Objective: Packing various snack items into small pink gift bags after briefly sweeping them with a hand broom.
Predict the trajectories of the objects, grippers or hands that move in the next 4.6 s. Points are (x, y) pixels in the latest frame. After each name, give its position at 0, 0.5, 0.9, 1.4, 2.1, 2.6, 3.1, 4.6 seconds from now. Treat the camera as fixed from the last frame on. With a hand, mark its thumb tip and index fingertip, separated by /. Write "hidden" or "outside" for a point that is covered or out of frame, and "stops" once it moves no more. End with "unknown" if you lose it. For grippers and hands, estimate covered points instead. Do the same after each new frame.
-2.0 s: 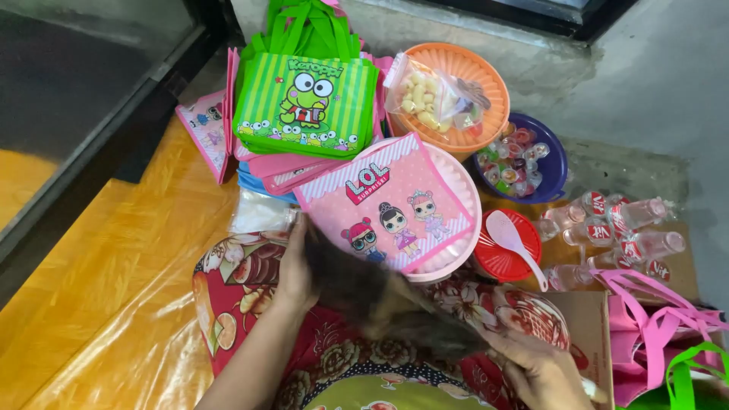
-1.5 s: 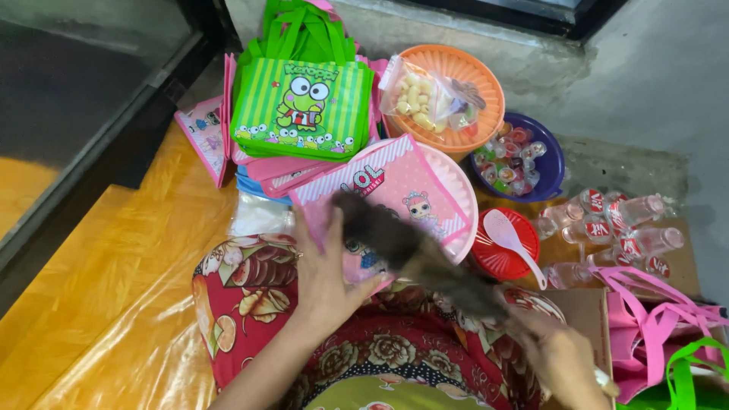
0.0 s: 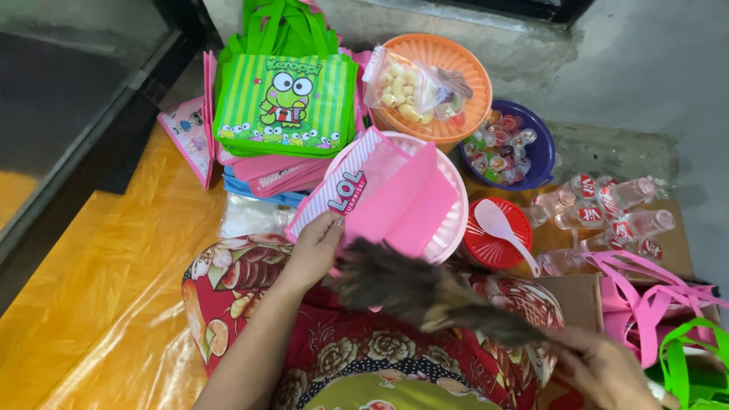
dark feather hand broom: (456, 305) (499, 260) (437, 286) (451, 235) (528, 227) (484, 305) (476, 313) (487, 316)
pink LOL gift bag: (382, 205) (364, 215) (375, 212) (366, 224) (375, 221) (386, 225) (384, 226) (401, 219)
left hand: (341, 222)/(343, 235) (352, 231)/(355, 247) (389, 316)/(391, 308) (374, 318)/(396, 293) (376, 246)/(373, 241) (344, 214)/(322, 186) (339, 210)/(323, 206) (387, 229)/(389, 230)
right hand: (552, 351)/(537, 331) (581, 336)/(577, 318) (534, 341)/(514, 313) (527, 296)/(514, 273) (594, 329)/(596, 308) (513, 359)/(504, 331) (501, 363)/(501, 321) (431, 236)/(427, 244)

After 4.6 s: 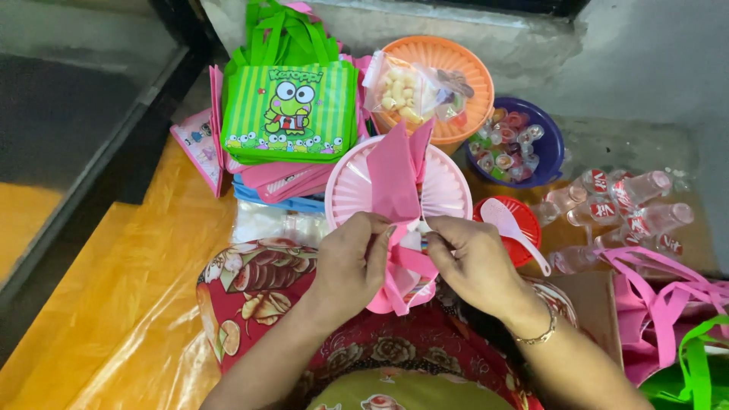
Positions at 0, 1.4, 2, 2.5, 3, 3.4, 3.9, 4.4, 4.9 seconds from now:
pink LOL gift bag: (401, 222) (392, 198) (413, 211) (424, 227) (417, 243) (396, 260) (400, 267) (393, 233) (383, 231)
left hand: (387, 232)/(388, 234) (362, 230)/(355, 200) (367, 207)/(384, 196) (417, 244)/(426, 255) (388, 244)/(394, 232) (342, 210)/(363, 222) (390, 243)/(356, 176) (377, 215)/(364, 222) (363, 198)/(358, 207)
right hand: (432, 238)/(429, 246) (462, 216)/(496, 173) (393, 220)/(399, 235) (442, 190)/(411, 126) (368, 130)/(382, 144) (403, 252)/(382, 194) (422, 205)/(408, 207) (413, 226)/(424, 218) (392, 221)/(385, 210)

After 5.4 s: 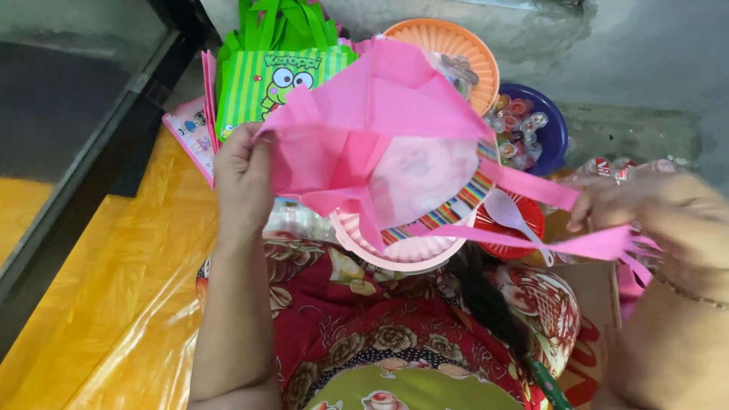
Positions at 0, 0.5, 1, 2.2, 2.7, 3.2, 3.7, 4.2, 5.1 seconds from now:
pink LOL gift bag: (382, 148) (396, 167) (393, 190) (412, 184) (414, 166) (338, 147) (357, 120) (400, 191) (407, 167)
left hand: (269, 131)/(280, 144) (330, 197)/(330, 160) (365, 194)/(375, 175) (329, 176)/(331, 160) (325, 153)/(319, 122) (271, 176)/(273, 167) (254, 155)/(247, 144) (305, 199)/(309, 187) (473, 302)/(461, 286)
right hand: (630, 213)/(599, 246) (466, 213)/(475, 216) (405, 230)/(422, 159) (494, 173)/(496, 158) (500, 147)/(496, 141) (445, 168)/(434, 168) (475, 108)/(456, 99) (504, 164)/(495, 158) (392, 231)/(382, 222)

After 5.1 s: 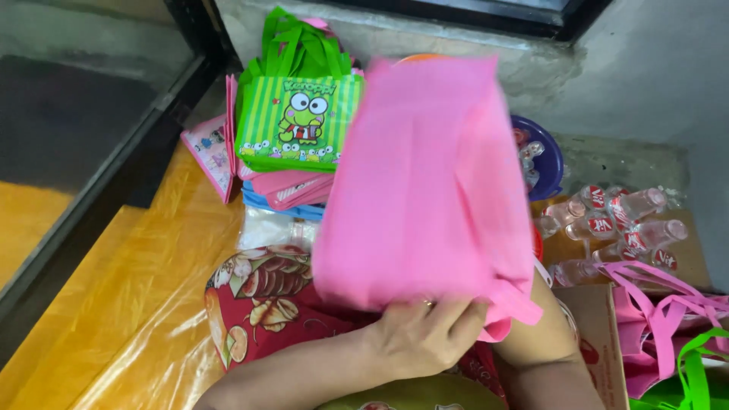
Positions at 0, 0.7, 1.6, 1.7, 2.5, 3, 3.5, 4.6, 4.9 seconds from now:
pink LOL gift bag: (421, 188) (374, 179) (388, 210) (387, 212) (408, 236) (407, 245) (398, 251) (406, 247) (410, 237)
left hand: (487, 310)/(475, 297) (431, 294)/(439, 269) (340, 198)/(339, 197) (341, 204)/(346, 200) (379, 221)/(362, 148) (426, 194)/(447, 176) (399, 164)/(391, 179) (428, 166)/(417, 179) (398, 160)/(399, 170)
right hand: (403, 248)/(393, 240) (405, 226)/(397, 202) (426, 223)/(434, 210) (437, 206)/(440, 184) (467, 195)/(466, 201) (457, 221)/(441, 194) (452, 249)/(459, 186) (414, 245)/(423, 244) (382, 260)/(390, 214)

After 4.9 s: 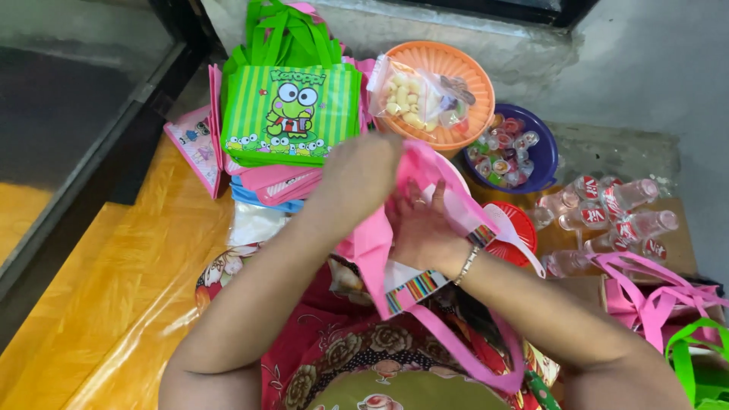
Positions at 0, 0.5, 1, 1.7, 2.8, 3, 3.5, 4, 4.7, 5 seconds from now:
pink LOL gift bag: (404, 233) (405, 221) (411, 226) (424, 222) (422, 227) (417, 228) (418, 236) (430, 240) stops
clear packet of brown cookies: (456, 89) (456, 89) (456, 89) (443, 89) (532, 131) (525, 208) (441, 209) (435, 224) (428, 214) (428, 212)
left hand: (391, 155)/(392, 165) (354, 139)/(360, 153) (368, 161)/(359, 173) (379, 177)/(366, 193) (395, 153)/(379, 178) (406, 149)/(394, 170) (429, 171)/(415, 186) (421, 173)/(409, 184) (428, 180)/(413, 192) (427, 188)/(414, 193)
right hand: (376, 256)/(383, 208) (413, 258)/(401, 224) (421, 221)/(409, 219) (423, 108)/(421, 89) (582, 87)/(573, 94) (568, 175)/(552, 176) (450, 200)/(446, 190) (479, 242)/(468, 204) (423, 221)/(428, 191) (419, 219)/(421, 200)

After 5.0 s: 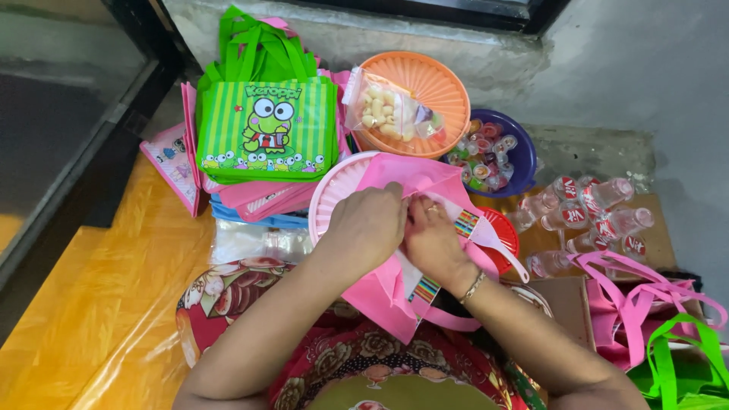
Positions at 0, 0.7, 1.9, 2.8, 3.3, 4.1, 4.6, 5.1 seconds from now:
pink LOL gift bag: (410, 251) (388, 238) (397, 239) (396, 235) (397, 227) (394, 229) (390, 241) (374, 237)
clear packet of brown cookies: (409, 222) hidden hidden hidden (393, 201) (393, 201) (393, 201) hidden
clear packet of colorful jelly cups: (427, 123) (427, 123) (427, 123) (427, 123) (427, 123) (486, 114) (397, 232) (377, 192)
left hand: (403, 202)/(392, 206) (351, 167)/(363, 148) (359, 184)/(367, 188) (350, 181)/(356, 180) (345, 186)/(350, 189) (351, 178)/(352, 187) (368, 174)/(362, 180) (363, 183)/(357, 170)
right hand: (401, 229)/(402, 210) (376, 231)/(373, 200) (377, 226)/(377, 207) (386, 217)/(379, 205) (451, 122)/(452, 115) (475, 113)/(482, 118) (400, 239)/(396, 231) (379, 197)/(380, 179)

